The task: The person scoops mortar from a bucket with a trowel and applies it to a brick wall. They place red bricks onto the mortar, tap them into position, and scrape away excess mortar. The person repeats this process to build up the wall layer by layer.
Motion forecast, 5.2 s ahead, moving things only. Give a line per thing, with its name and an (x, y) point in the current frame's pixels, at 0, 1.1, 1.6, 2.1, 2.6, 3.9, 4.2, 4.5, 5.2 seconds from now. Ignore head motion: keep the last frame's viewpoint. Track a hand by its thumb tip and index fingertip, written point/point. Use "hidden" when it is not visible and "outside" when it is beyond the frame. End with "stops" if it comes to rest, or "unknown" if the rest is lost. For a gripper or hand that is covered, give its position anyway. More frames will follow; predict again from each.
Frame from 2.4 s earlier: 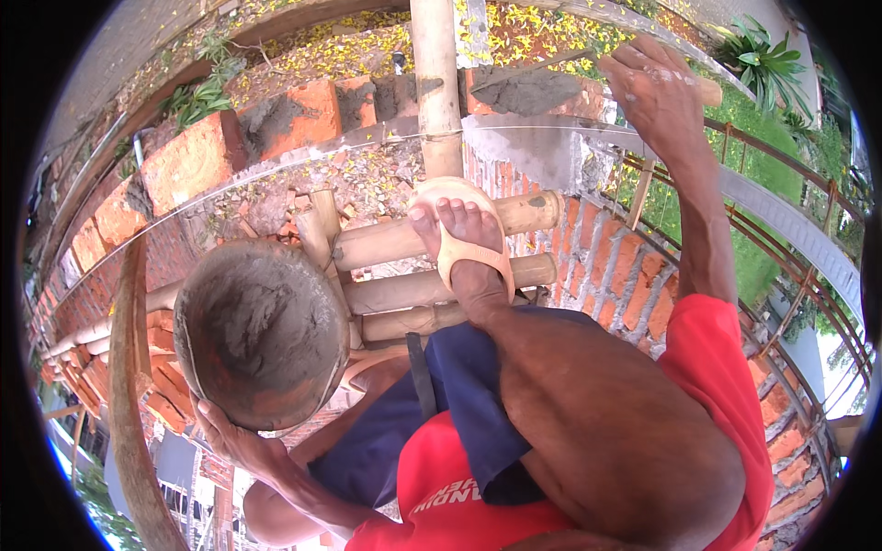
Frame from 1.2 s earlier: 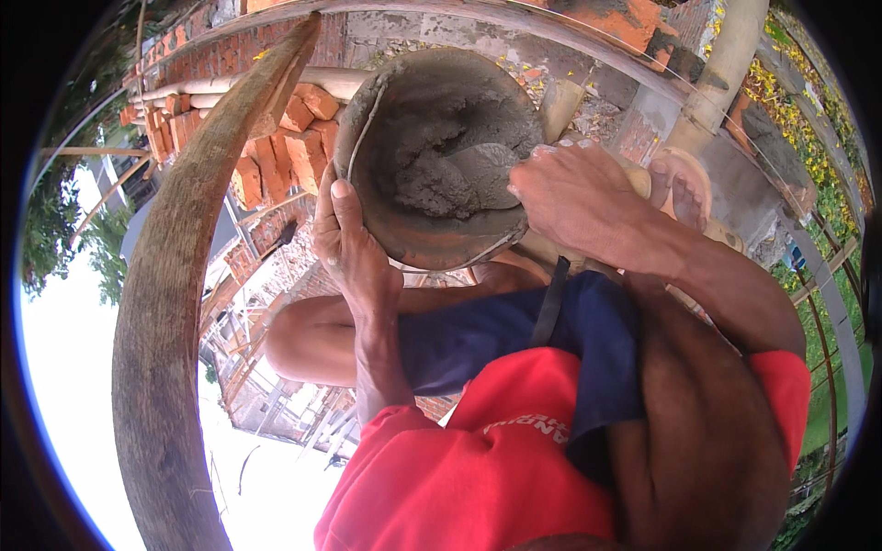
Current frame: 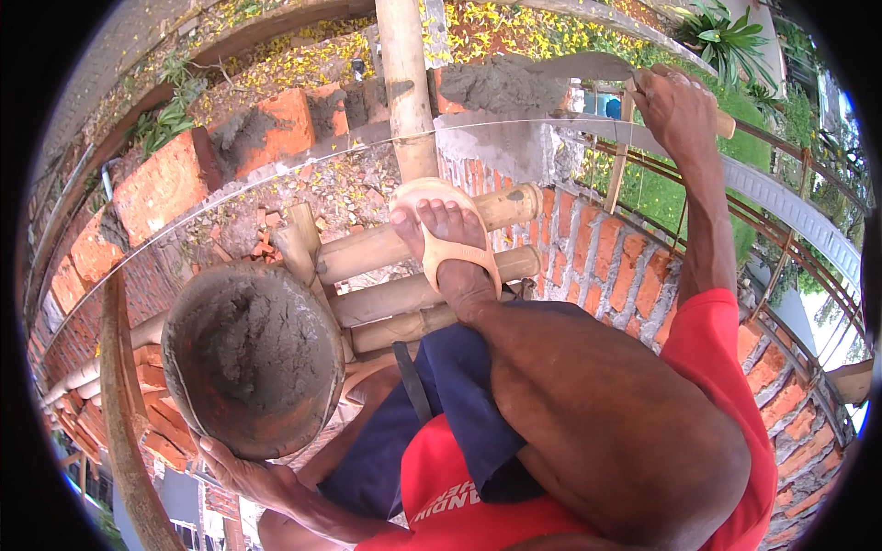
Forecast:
steel trowel with wooden handle: (599, 69) (469, 91) (306, 330) (323, 328) (518, 208) (557, 178) (562, 226) (601, 41) (562, 69)
left hand: (204, 439)/(201, 422) (204, 438)/(195, 413) (203, 437)/(194, 404) (204, 442)/(195, 411) (193, 444)/(194, 420) (194, 439)/(196, 417) (194, 443)/(192, 415) (201, 440)/(193, 418) (193, 448)/(193, 424)
right hand: (637, 85)/(643, 79) (565, 131)/(573, 107) (349, 323)/(355, 319) (371, 307)/(382, 287) (548, 246)/(550, 240) (578, 212)/(560, 223) (611, 270)/(612, 278) (631, 67)/(637, 71) (610, 91)/(618, 87)

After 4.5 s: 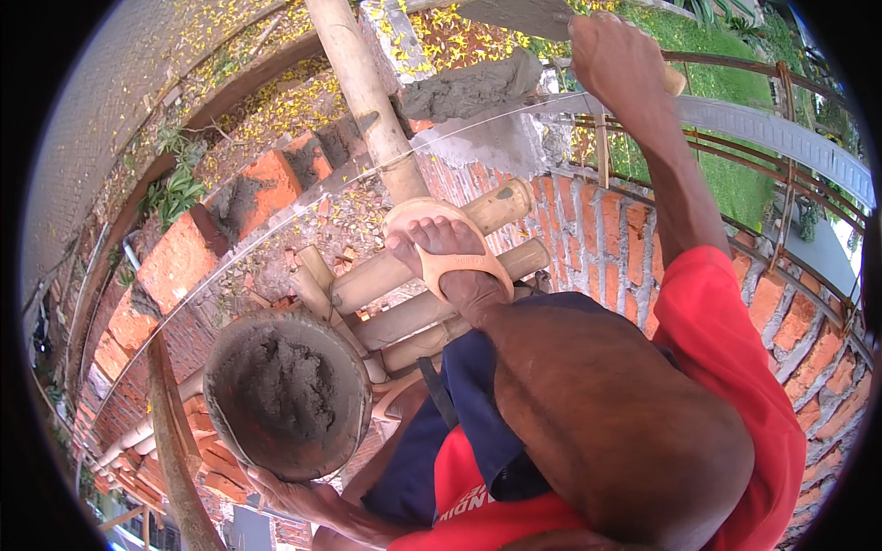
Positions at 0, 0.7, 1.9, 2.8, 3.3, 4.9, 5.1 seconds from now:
steel trowel with wooden handle: (540, 17) (513, 57) (312, 354) (399, 122) (378, 120) (390, 186) (395, 187)
round mortar bucket: (287, 395) (284, 394) (269, 420) (270, 403) (270, 400) (277, 424) (278, 425)
left hand: (251, 470)/(244, 453) (245, 479)/(245, 458) (249, 465)/(238, 439) (251, 475)/(245, 453) (251, 474)/(246, 455) (263, 482)/(256, 472) (263, 481)/(256, 471)
right hand: (578, 33)/(587, 35) (567, 64)/(575, 58) (352, 333)/(356, 325) (479, 99)/(510, 100) (416, 127)/(452, 117) (427, 175)/(460, 170) (444, 178)/(470, 167)

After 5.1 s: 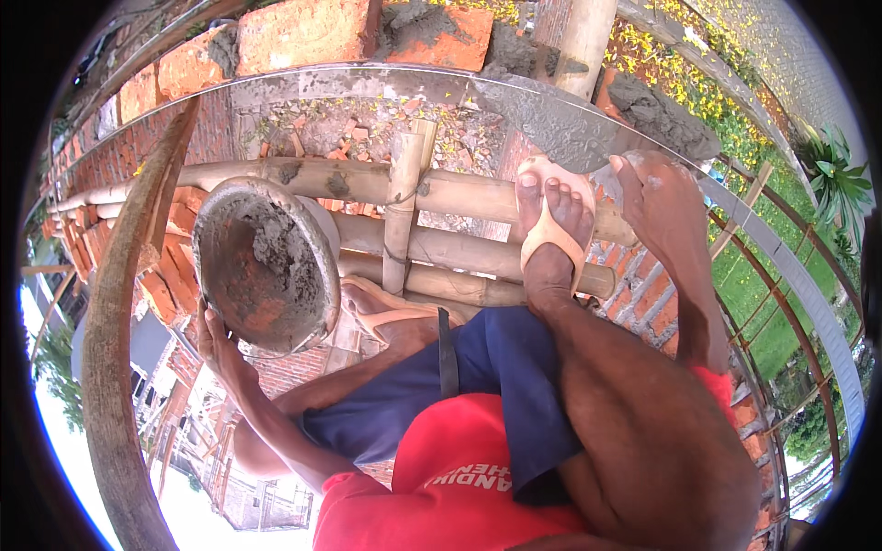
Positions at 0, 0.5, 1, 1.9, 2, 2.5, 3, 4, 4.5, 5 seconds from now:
steel trowel with wooden handle: (572, 135) (545, 164) (273, 259) (276, 245) (276, 245) (276, 245) (276, 245) (265, 238) (253, 240) (264, 261)
red clay brick: hidden hidden (158, 286) (189, 286) (185, 303) (313, 372) (612, 10) (235, 394) (259, 369) (253, 372)
left hand: (205, 311)/(203, 295) (199, 299)/(208, 293) (183, 292)/(152, 278) (206, 293)/(176, 280) (194, 323)/(161, 316) (357, 436)/(240, 404) (531, 112)/(450, 37) (199, 422)/(198, 367) (218, 384)/(230, 344) (215, 390)/(223, 348)
right hand: (616, 164)/(634, 174) (601, 179)/(602, 211) (381, 318)/(333, 301) (427, 271)/(375, 246) (431, 268)/(383, 240) (412, 396)/(292, 300) (618, 64)/outside (320, 226)/(310, 215) (305, 240)/(305, 236) (291, 208)/(283, 176)

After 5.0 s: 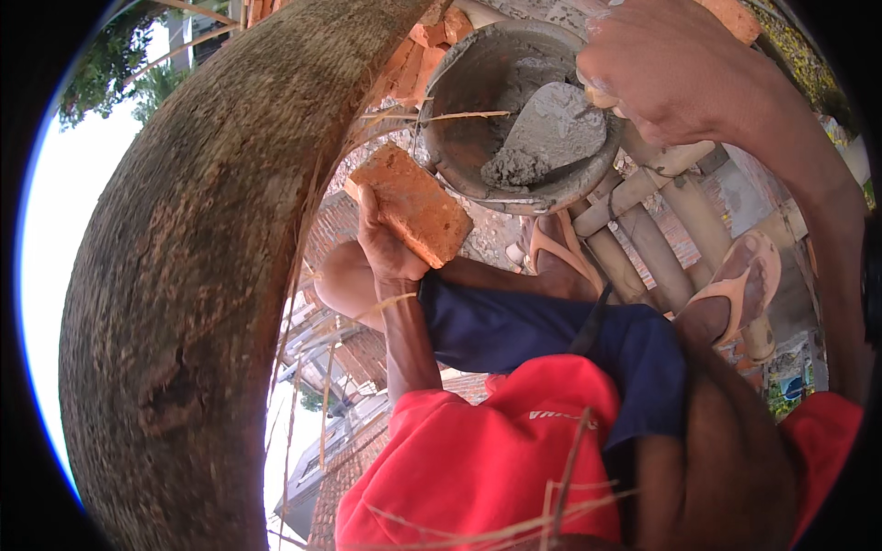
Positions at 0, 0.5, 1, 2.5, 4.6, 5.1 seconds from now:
steel trowel with wooden handle: (562, 124) (784, 188) (853, 339) (861, 305) hidden hidden
red clay brick: (409, 204) (397, 208) (390, 203) (393, 201) (822, 233) (816, 227)
left hand: (356, 191)/(394, 161) (345, 188)/(388, 164) (343, 179)/(379, 157) (350, 169)/(373, 152) (811, 235)/(844, 219) (801, 222)/(845, 213)
right hand: (638, 112)/(648, 85) (837, 295)/(853, 257) unknown

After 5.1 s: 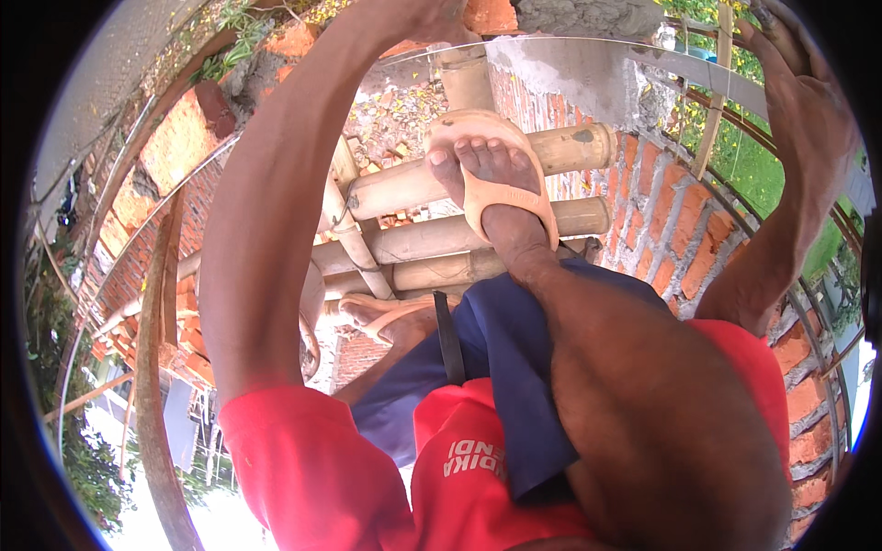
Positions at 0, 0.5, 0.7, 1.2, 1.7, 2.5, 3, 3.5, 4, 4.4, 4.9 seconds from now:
steel trowel with wooden handle: (767, 22) (776, 41) (771, 22) hidden (461, 12) (437, 123) (413, 177) (432, 152) (467, 147) (296, 171) (322, 229)
round mortar bucket: (306, 310) (306, 310) (306, 310) (306, 310) (306, 310) (306, 310) (306, 310) (237, 324) (239, 323) (234, 338) (254, 323)
red clay brick: (475, 17) (460, 6) outside (98, 174) (219, 389) (223, 327) hidden hidden hidden hidden (213, 332)
left hand: (462, 41)/outside (449, 42)/outside (446, 27)/outside (45, 228)/(56, 156) (246, 396)/(182, 369) (236, 328)/(211, 327) (231, 321)/(222, 306) (225, 361)/(237, 337) (220, 364)/(231, 339) (216, 369)/(229, 328) (224, 362)/(240, 322)

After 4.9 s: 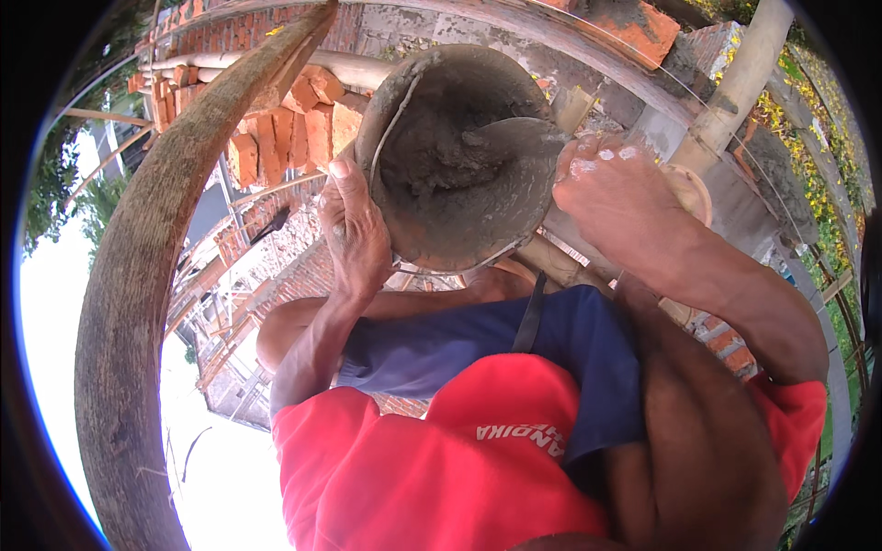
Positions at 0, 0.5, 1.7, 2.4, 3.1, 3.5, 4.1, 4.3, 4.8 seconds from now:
steel trowel with wooden handle: (531, 145) (509, 185) (479, 151) (409, 191) (432, 163) (432, 163) hidden hidden hidden
round mortar bucket: (458, 158) (458, 159) (416, 161) (385, 168) stops
red clay brick: (350, 124) (350, 124) hidden hidden (236, 142) (240, 171) (482, 227) (793, 172) (803, 219)
left hand: (339, 161)/(375, 141) (333, 160)/(379, 147) (284, 164)/(321, 152) (280, 119)/(260, 113) (256, 150)/(226, 138) (234, 163)/(220, 152) (383, 138)/(490, 107) (817, 227)/(792, 109) (785, 231)/(823, 209)
right hand: (586, 199)/(586, 193) (575, 232)/(576, 223) (554, 207)/(534, 161) (488, 252)/(488, 208) (528, 235)/(510, 184) (532, 244)/(521, 166) (694, 206)/(717, 178) (684, 251)/(717, 239) (678, 250)/(704, 238)

